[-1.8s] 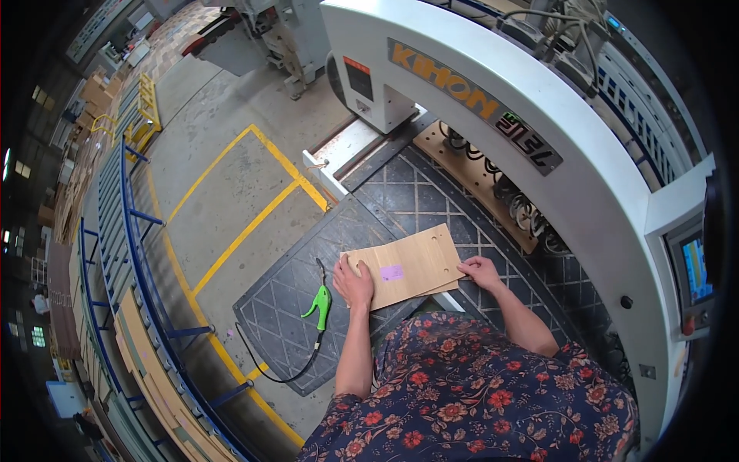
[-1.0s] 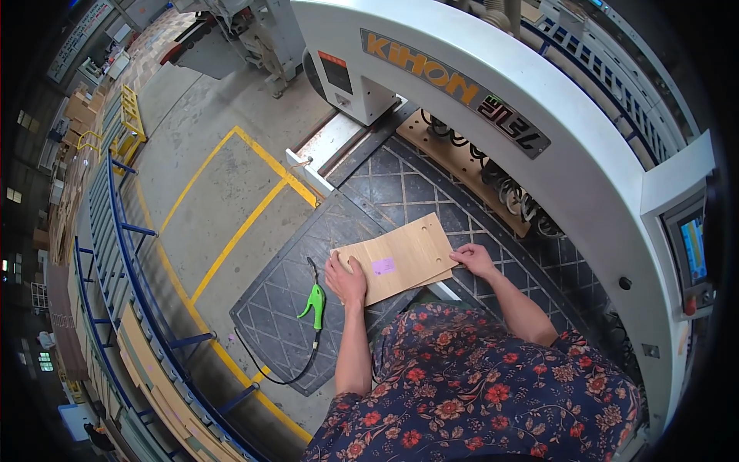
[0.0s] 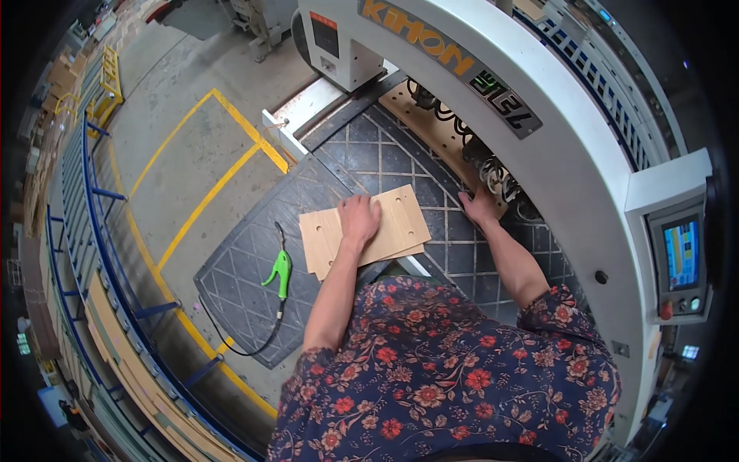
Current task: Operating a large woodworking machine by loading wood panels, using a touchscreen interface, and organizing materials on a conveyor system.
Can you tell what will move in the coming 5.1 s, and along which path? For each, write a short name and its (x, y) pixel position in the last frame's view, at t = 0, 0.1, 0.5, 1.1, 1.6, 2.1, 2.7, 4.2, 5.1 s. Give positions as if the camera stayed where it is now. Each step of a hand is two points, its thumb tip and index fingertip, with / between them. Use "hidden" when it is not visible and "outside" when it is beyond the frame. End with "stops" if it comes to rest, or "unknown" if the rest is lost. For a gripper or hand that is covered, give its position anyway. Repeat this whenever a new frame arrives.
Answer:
short wood panel with purple label: (365, 229) (364, 230) (357, 242) (346, 252) (348, 250) (347, 249) (345, 249) (342, 247) (333, 252)
long drilled wood panel: (441, 141) (440, 139) (447, 148) (442, 145) (443, 153) (430, 178) (429, 186) (429, 186) (428, 208)
long drilled wood panel: hidden hidden hidden hidden hidden (461, 164) (463, 168) (462, 164) (437, 188)
left hand: (377, 206)/(369, 199) (381, 204)/(373, 197) (376, 221)/(368, 212) (359, 229)/(352, 220) (357, 229)/(351, 222) (358, 226)/(351, 219) (359, 221)/(352, 215) (360, 217)/(353, 214) (350, 241)/(346, 232)
right hand: (461, 192)/(480, 183) (467, 188)/(482, 181) (482, 185)/(488, 181) (480, 189)/(489, 181) (487, 191)/(499, 188) (466, 225)/(492, 220) (468, 216)/(494, 197) (464, 209)/(475, 189) (439, 235)/(463, 201)

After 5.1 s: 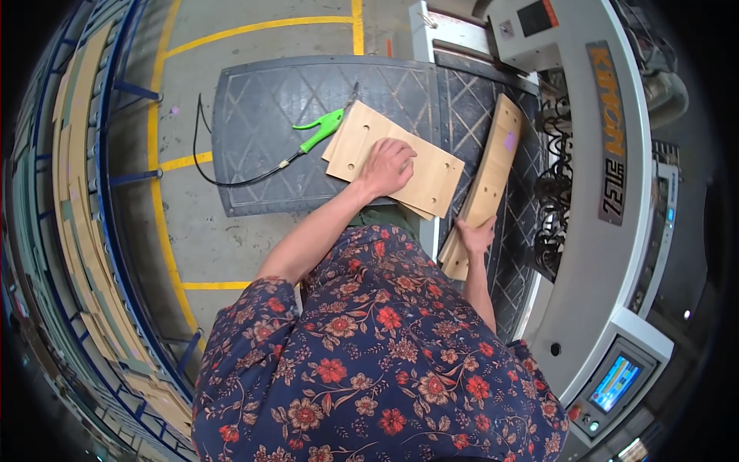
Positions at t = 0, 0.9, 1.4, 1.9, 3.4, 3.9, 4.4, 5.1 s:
short wood panel with purple label: (395, 159) (411, 165) stops
long drilled wood panel: (488, 187) (463, 265) (353, 272) (228, 320) (176, 395) (179, 414) (198, 422) hidden
left hand: (409, 164)/(413, 153) (460, 256)/(468, 253) (320, 271)/(352, 249) (211, 327)/(221, 297) (185, 402)/(180, 390) (225, 402)/(228, 394) (234, 400)/(235, 394) (216, 371)/(216, 362)
right hand: (459, 221)/(495, 214) (438, 321)/(480, 306) (398, 307)/(402, 292) (259, 342)/(269, 320) (166, 399)/(161, 384) (171, 412)/(168, 402) (189, 417)/(186, 407) (232, 405)/(230, 402)

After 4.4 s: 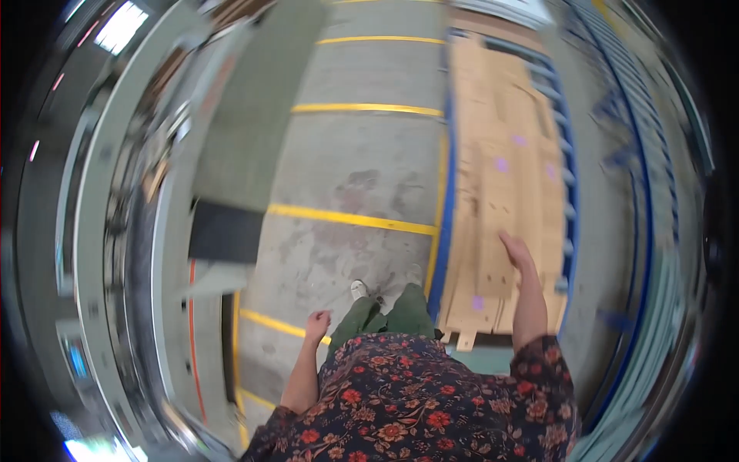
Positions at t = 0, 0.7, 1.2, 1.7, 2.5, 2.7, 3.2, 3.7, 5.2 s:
short wood panel with purple label: (187, 420) (187, 420) (187, 420) (187, 420) (187, 420) (185, 420) (178, 400) (157, 399) (150, 398)
left hand: (328, 312)/(329, 314) (345, 344)/(349, 344) (341, 393)/(347, 391) (292, 393)/(299, 390) (210, 422)/(213, 425) (207, 417)/(209, 425) (193, 412)/(196, 419) (195, 411)/(198, 419) (207, 421)/(214, 431)
right hand: (498, 235)/(500, 245) (369, 267)/(373, 271) (351, 289)/(356, 286) (256, 333)/(258, 328) (197, 378)/(200, 378) (182, 386)/(182, 383) (172, 378)/(177, 378) (169, 389)/(164, 388) (181, 391)/(183, 389)

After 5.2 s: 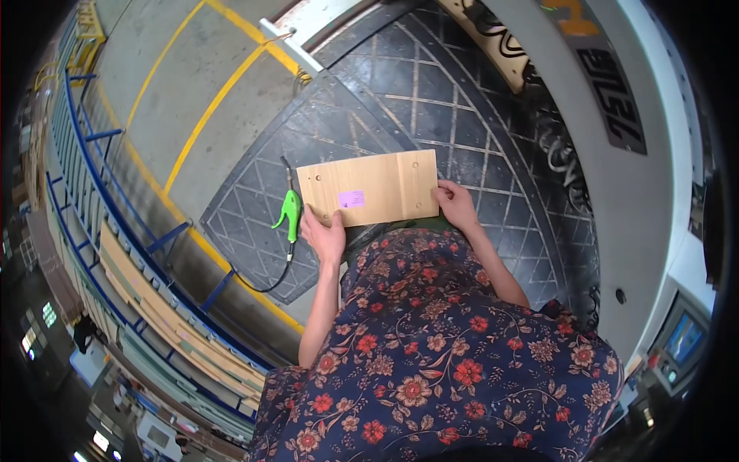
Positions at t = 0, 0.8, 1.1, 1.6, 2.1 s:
short wood panel with purple label: (369, 189) (539, 155) (548, 146) (555, 141) (567, 142)
left hand: (337, 215)/(305, 204) (413, 176)/(411, 149) (402, 177)/(400, 148) (403, 178)/(400, 149) (410, 181)/(406, 151)
right hand: (437, 191)/(437, 185) (518, 171)/(536, 154) (529, 137)/(544, 127) (533, 124)/(540, 115) (552, 156)/(570, 156)

